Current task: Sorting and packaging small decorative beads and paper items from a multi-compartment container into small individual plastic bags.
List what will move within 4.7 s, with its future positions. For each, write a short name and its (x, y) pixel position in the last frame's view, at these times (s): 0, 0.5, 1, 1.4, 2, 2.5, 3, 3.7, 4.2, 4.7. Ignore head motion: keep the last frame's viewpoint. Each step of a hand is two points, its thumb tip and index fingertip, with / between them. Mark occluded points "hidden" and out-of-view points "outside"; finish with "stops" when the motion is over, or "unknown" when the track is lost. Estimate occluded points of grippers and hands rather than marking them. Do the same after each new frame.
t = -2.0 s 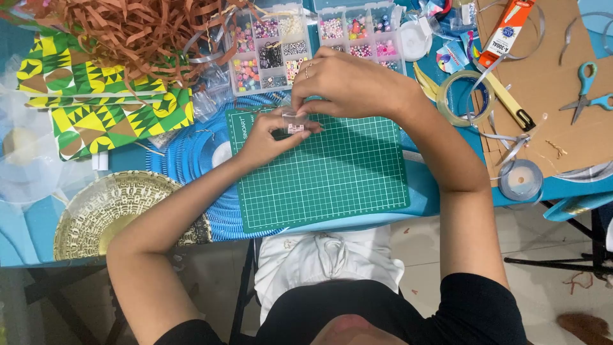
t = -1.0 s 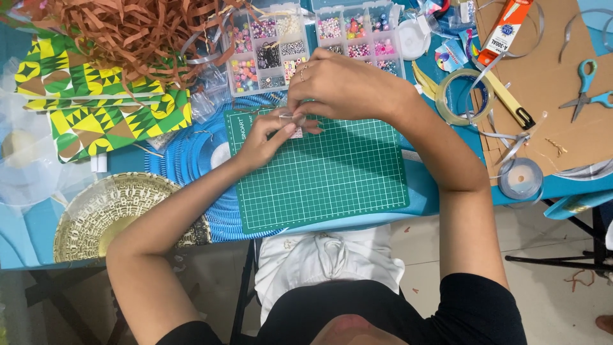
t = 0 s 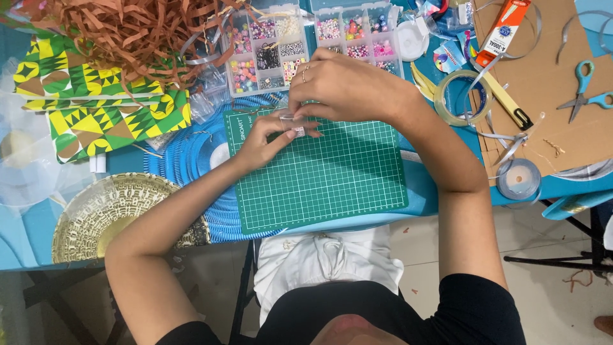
small clear zip bag with pink-white beads: (296, 126) (302, 145) (305, 145) stops
left hand: (298, 129)/(316, 125) (302, 150)/(312, 134) (307, 158)/(312, 139) (309, 156)/(313, 137) stops
right hand: (298, 120)/(300, 114) (316, 140)/(309, 141) (303, 59)/(307, 55) (300, 66)/(304, 73) (298, 60)/(304, 68) (303, 67)/(308, 73) (299, 61)/(310, 65) (299, 67)/(314, 76) (305, 71)/(311, 79) (310, 86)/(313, 81)

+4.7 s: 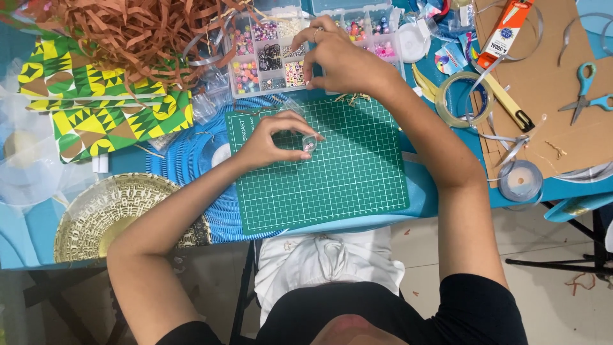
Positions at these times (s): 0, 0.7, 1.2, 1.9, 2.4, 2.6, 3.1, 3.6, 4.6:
small clear zip bag with pink-white beads: (309, 144) (305, 141) (305, 136) (302, 133) (308, 140) (307, 141) (297, 125) stops
left hand: (311, 157)/(317, 136) (309, 148)/(309, 132) (301, 134)/(313, 128) (304, 133)/(319, 130) (301, 130)/(309, 133) (302, 130)/(309, 134) (301, 133)/(313, 134) (303, 130)/(313, 132) (300, 127)/(309, 124)
right hand: (311, 88)/(314, 83) (302, 138)/(302, 135) (314, 133)/(308, 131) (304, 127)/(289, 113) (309, 134)/(295, 114) (311, 132)/(312, 130) (306, 110)/(307, 116) (303, 110)/(306, 114) (300, 122)/(304, 121)

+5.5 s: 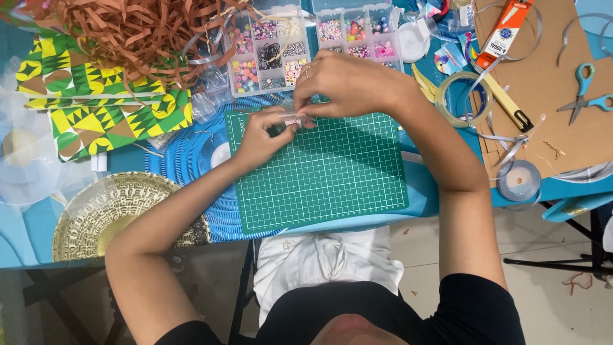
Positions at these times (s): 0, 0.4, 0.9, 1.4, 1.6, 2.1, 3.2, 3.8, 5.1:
small clear zip bag with pink-white beads: (292, 120) (292, 120) (291, 118) (291, 120) (293, 123) (290, 125) (276, 150) (285, 143) (287, 152)
left hand: (297, 125)/(309, 121) (298, 125)/(309, 123) (301, 123)/(308, 115) (304, 127)/(311, 122) (307, 136)/(312, 124) (286, 121)/(311, 134) (255, 96)/(271, 90) (256, 96)/(269, 90) (265, 103)/(264, 88)
right hand: (301, 119)/(308, 120) (302, 121)/(307, 120) (303, 115)/(306, 112) (303, 115)/(305, 113) (298, 120)/(304, 118) (299, 114)/(302, 112) (312, 147)/(308, 149) (322, 141)/(310, 146) (320, 104)/(318, 104)

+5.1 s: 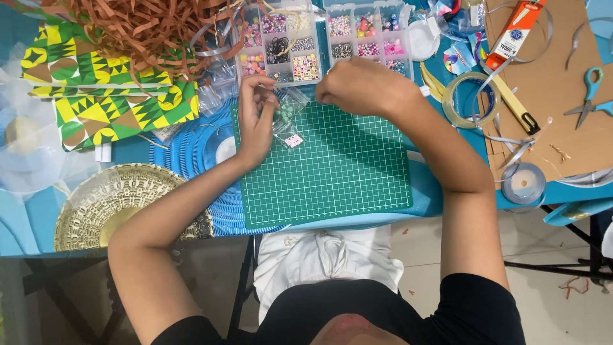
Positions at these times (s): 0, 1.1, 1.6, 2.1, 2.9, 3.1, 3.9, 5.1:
small clear zip bag: hidden hidden (249, 85) (312, 143) (316, 156) (316, 159) stops
left hand: (272, 97)/(272, 82) (224, 89)/(207, 69) (261, 79)/(257, 88) (312, 151)/(308, 150) (315, 152)/(312, 155) (320, 155)/(312, 160) (326, 172)/(332, 148) (327, 170)/(330, 145)
right hand: (327, 100)/(325, 100) (357, 56)/(342, 55) (346, 93)/(327, 92) (333, 141)/(321, 142) (325, 158)/(328, 159) (322, 160)/(324, 158) (326, 162)/(327, 160) (329, 159)/(322, 160)

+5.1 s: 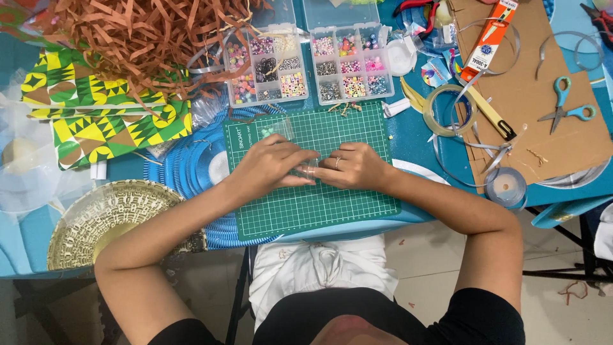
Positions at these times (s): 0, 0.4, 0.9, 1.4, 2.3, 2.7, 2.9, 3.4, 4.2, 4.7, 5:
small clear zip bag: (307, 171) (308, 174) (306, 167) (311, 170) (310, 161) (306, 154) (306, 153) (305, 151) (284, 132) stops
left hand: (314, 181)/(316, 157) (315, 182)/(314, 163) (308, 174)/(317, 159) (314, 182)/(319, 163) (316, 175)/(319, 149) (312, 165)/(315, 146) (313, 166)/(315, 146) (311, 164)/(314, 143) (295, 138)/(289, 119) stops
right hand: (316, 171)/(310, 171) (314, 171)/(312, 172) (315, 163)/(314, 166) (317, 175)/(316, 172) (324, 164)/(313, 164) (308, 41)/(301, 40) (289, 33)/(287, 34) (304, 34)/(293, 36) (284, 30)/(284, 27) (281, 116)/(275, 113) (288, 126)/(282, 120)

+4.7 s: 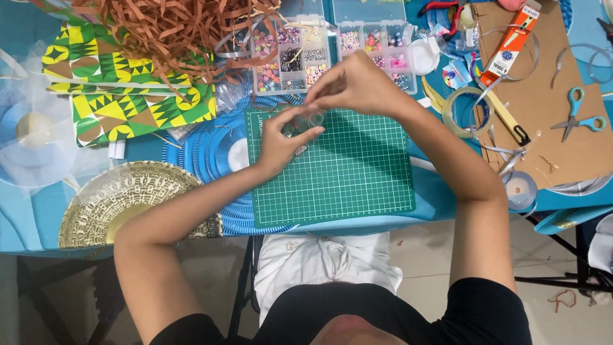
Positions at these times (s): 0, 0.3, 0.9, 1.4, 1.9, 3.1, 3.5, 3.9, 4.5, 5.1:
left hand: (323, 129)/(318, 109) (324, 131)/(318, 110) (315, 120)/(316, 103) (297, 105)/(305, 91) (305, 110)/(305, 91) (320, 124)/(319, 106) stops
right hand: (311, 105)/(305, 102) (318, 115)/(312, 109) (319, 96)/(315, 93) (314, 133)/(309, 132) (320, 114)/(322, 114) (322, 29)/(318, 31) (315, 27)/(318, 39) (312, 22)/(309, 23) (313, 101)/(306, 97) (316, 112)/(310, 108)

